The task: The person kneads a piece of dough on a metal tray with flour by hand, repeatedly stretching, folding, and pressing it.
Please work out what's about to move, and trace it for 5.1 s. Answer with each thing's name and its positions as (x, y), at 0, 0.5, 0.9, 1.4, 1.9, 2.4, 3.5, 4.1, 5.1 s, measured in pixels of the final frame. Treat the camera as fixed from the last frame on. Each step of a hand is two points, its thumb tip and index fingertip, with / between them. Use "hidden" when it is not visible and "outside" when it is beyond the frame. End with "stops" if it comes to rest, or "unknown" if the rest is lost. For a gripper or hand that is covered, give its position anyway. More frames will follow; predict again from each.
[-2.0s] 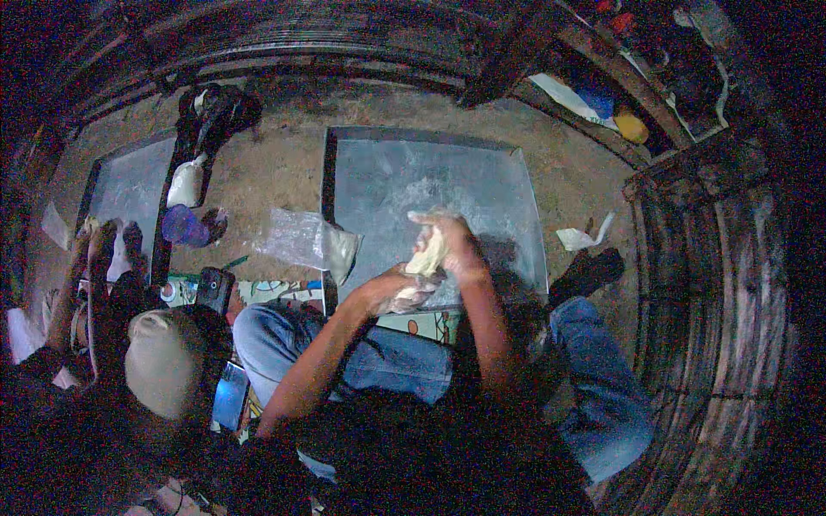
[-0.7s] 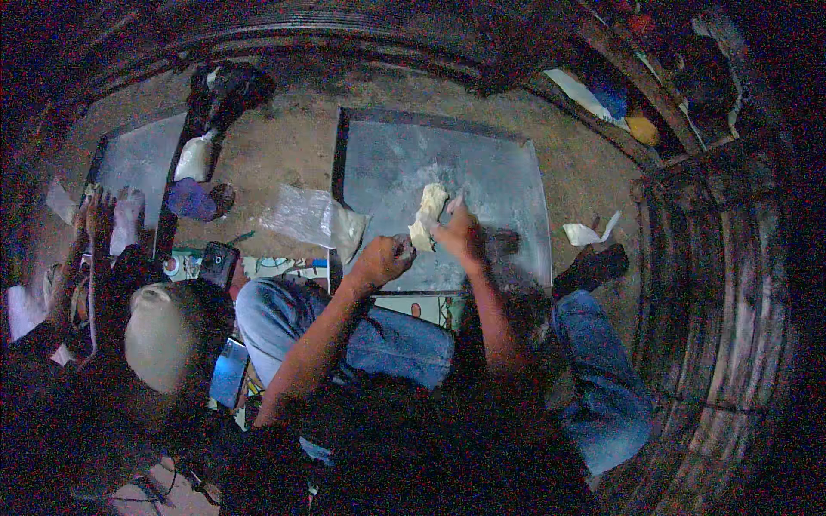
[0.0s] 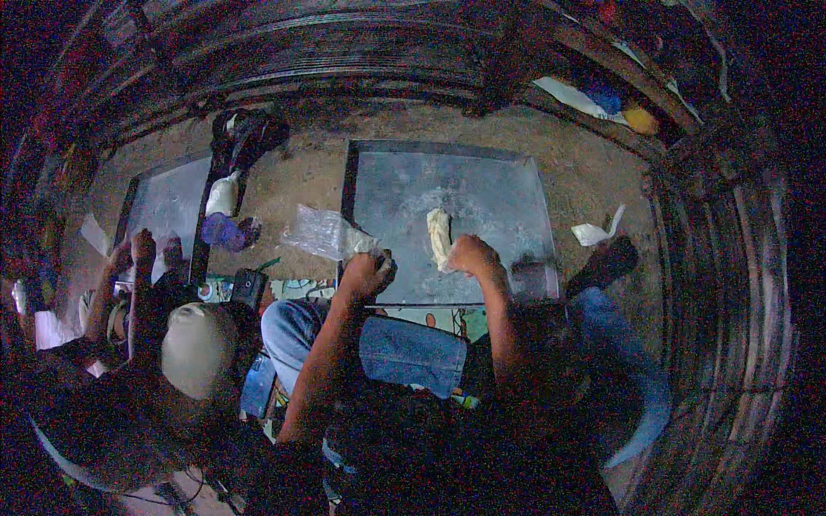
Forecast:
pale piece of dough: (439, 239) (446, 235) (451, 241) (457, 227) (458, 239) (463, 247) (445, 240) (451, 245) (438, 257)
left hand: (394, 266)/(390, 266) (415, 282)/(408, 277) (430, 270)/(415, 238) (433, 249)/(441, 239) (432, 262)/(434, 252) (447, 271)/(447, 246) (440, 248)/(425, 223) (407, 249)/(412, 258) (376, 247)/(372, 247)
right hand: (450, 263)/(461, 256) (447, 262)/(462, 248) (457, 250)/(450, 227) (460, 232)/(456, 214) (472, 256)/(467, 230) (473, 250)/(460, 231) (441, 243)/(443, 225) (439, 255)/(450, 218) (433, 235)/(446, 223)

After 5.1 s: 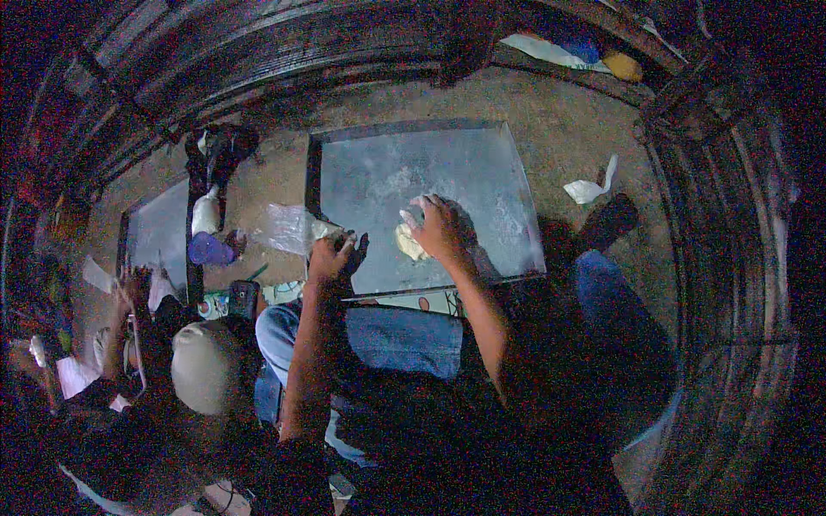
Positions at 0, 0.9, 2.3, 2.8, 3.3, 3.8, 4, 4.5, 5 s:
pale piece of dough: (414, 240) (413, 234) (418, 205) (424, 219) (430, 232) (429, 232) (425, 220) (417, 193) (425, 219)
left hand: (353, 241)/(350, 241) (400, 257)/(389, 228) (403, 264)/(384, 223) (401, 262)/(381, 222) (400, 263)/(382, 219) (403, 272)/(379, 220) stops
right hand: (405, 218)/(418, 204) (400, 232)/(413, 220) (393, 194)/(412, 167) (386, 193)/(393, 170) (393, 252)/(403, 219) (391, 230)/(399, 200) (388, 194)/(403, 165) (384, 161)/(399, 137) (398, 212)/(410, 186)

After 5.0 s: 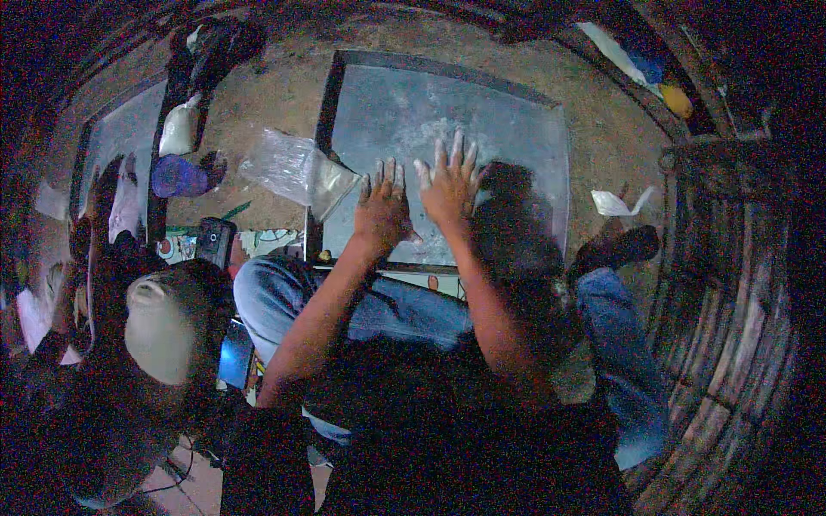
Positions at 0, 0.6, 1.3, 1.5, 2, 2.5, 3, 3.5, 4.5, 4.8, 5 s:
pale piece of dough: (449, 179) (452, 219) (460, 188) (452, 180) (436, 164) (447, 196) (455, 214) (442, 173) (444, 179) (454, 203) (450, 212)
left hand: (416, 234)/(401, 168) (407, 211)/(400, 166) (411, 213)/(402, 169) (410, 210)/(401, 170) (410, 223)/(399, 169) (408, 212)/(399, 167) (417, 216)/(410, 166) (413, 210)/(404, 174) (416, 212)/(405, 174) (419, 217)/(410, 170) (412, 217)/(400, 169)
right hand: (424, 165)/(444, 139) (432, 253)/(437, 218) (413, 184)/(430, 152) (409, 148)/(435, 117) (417, 113)/(441, 94) (422, 211)/(438, 179) (446, 250)/(452, 222) (416, 143)/(445, 111) (428, 162)/(440, 136) (442, 231)/(439, 194) (439, 256)/(444, 230)

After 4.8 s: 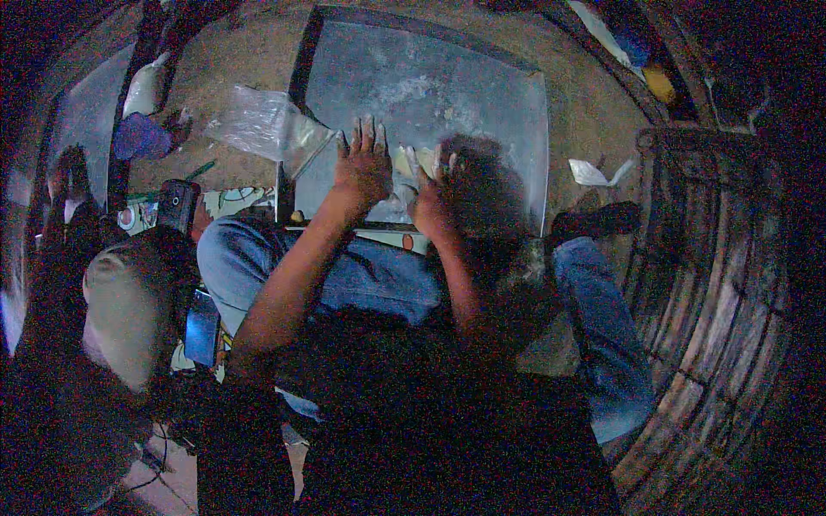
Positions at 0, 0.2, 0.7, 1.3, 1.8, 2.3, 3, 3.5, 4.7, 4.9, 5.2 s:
pale piece of dough: (426, 163) (420, 173) (423, 158) (410, 121) (410, 116) (419, 140) (431, 165) (416, 111) (414, 164) (431, 151) (418, 128)
left hand: (389, 177)/(380, 128) (381, 177)/(370, 127) (384, 169)/(377, 126) (390, 192)/(380, 128) (385, 181)/(378, 127) (386, 182)/(377, 128) (391, 180)/(385, 129) (386, 176)/(383, 141) (370, 170)/(364, 136) (385, 167)/(382, 133) (385, 178)/(376, 133)
right hand: (412, 192)/(411, 152) (409, 218)/(413, 192) (404, 179)/(395, 154) (390, 83)/(418, 56) (393, 72)/(412, 48) (394, 152)/(405, 121) (407, 194)/(428, 164) (404, 70)/(438, 52) (402, 196)/(406, 161) (421, 148)/(419, 118) (386, 135)/(414, 80)

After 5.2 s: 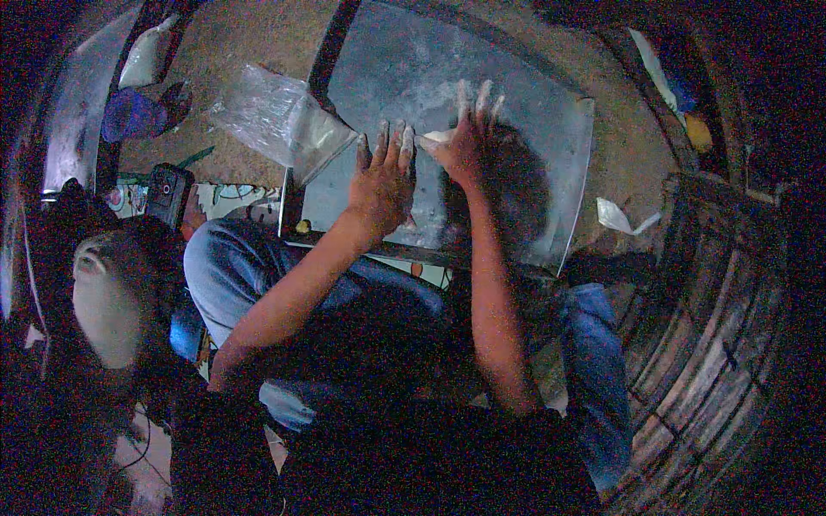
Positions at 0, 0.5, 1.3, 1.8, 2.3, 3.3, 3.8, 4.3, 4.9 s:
pale piece of dough: (453, 139) (444, 128) (452, 176) (459, 183) (459, 200) (452, 229) (459, 164) (442, 171) (423, 164)
left hand: (407, 188)/(406, 137) (406, 181)/(402, 135) (402, 185)/(400, 130) (417, 208)/(432, 170) (430, 201)/(443, 179) (429, 231)/(447, 205) (435, 189)/(450, 152) (431, 190)/(427, 172) (401, 198)/(407, 185)
right hand: (416, 140)/(459, 84) (423, 96)/(462, 71) (411, 202)/(442, 165) (458, 204)/(468, 171) (460, 220)/(479, 192) (465, 234)/(457, 214) (462, 190)/(479, 161) (448, 203)/(453, 180) (448, 173)/(440, 165)

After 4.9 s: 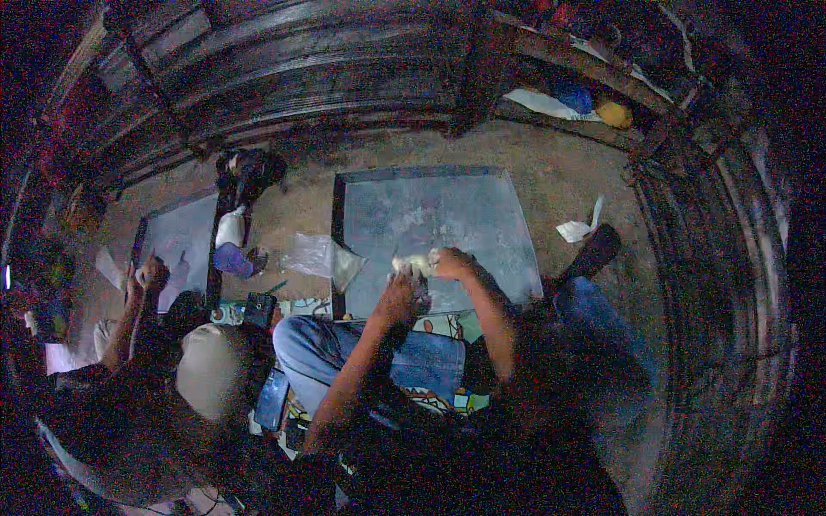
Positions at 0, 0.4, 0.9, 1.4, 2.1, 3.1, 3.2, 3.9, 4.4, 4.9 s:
pale piece of dough: (416, 264) (435, 276) (435, 276) (435, 276) (435, 276) (436, 280) (439, 278) (440, 275) (442, 270) (444, 260)
left hand: (416, 295)/(418, 286) (409, 286)/(412, 264) (329, 248)/(327, 222) (412, 193)/(407, 151) (403, 278)/(402, 269) (429, 296)/(429, 278) (431, 297)/(434, 278) (420, 289)/(417, 281) (418, 286)/(420, 277) (430, 270)/(427, 266)
right hand: (436, 267)/(432, 265) (460, 182)/(461, 172) (441, 51)/(434, 36) (418, 101)/(403, 96) (457, 275)/(450, 252) (449, 295)/(444, 274) (453, 292)/(447, 273) (454, 291)/(447, 278) (458, 282)/(450, 273) (458, 279)/(449, 266)

